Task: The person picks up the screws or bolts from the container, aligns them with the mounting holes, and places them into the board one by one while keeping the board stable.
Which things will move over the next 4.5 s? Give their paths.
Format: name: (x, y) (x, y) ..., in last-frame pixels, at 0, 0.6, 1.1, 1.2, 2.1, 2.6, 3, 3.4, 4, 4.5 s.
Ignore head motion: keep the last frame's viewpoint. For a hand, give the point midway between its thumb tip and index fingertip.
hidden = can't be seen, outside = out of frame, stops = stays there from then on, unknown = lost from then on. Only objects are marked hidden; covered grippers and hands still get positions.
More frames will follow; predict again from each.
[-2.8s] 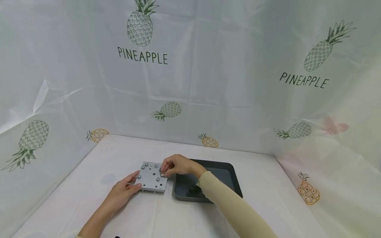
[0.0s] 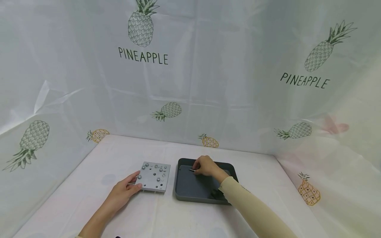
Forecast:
small silver bolt: (193, 171) (195, 173) (196, 172) (196, 172) (187, 172) (177, 175) (168, 177) (162, 182) stops
right hand: (195, 174) (198, 174) (199, 174) (199, 174) (188, 174) (177, 177) (167, 180) (162, 183) stops

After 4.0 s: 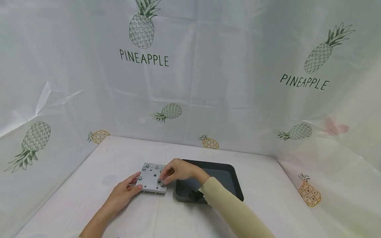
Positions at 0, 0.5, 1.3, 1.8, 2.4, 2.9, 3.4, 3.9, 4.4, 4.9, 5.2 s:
small silver bolt: (181, 168) (181, 168) (181, 168) (181, 168) (181, 168) (181, 168) (183, 169) (185, 173) (181, 178) stops
right hand: (161, 185) (161, 186) (162, 189) (174, 171) (184, 172) (184, 173) (184, 175) (186, 177) (184, 181) stops

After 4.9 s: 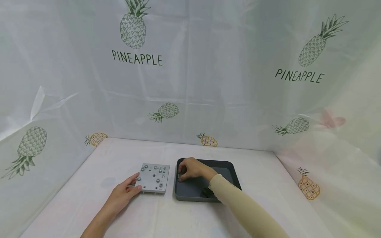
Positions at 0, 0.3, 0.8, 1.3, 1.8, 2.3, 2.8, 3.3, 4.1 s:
small silver bolt: (179, 177) (181, 174) (181, 174) (182, 173) (186, 171) (184, 171) (169, 176) (158, 183) (155, 187)
right hand: (179, 180) (181, 177) (181, 177) (184, 175) (187, 173) (185, 172) (169, 179) (157, 184) (155, 190)

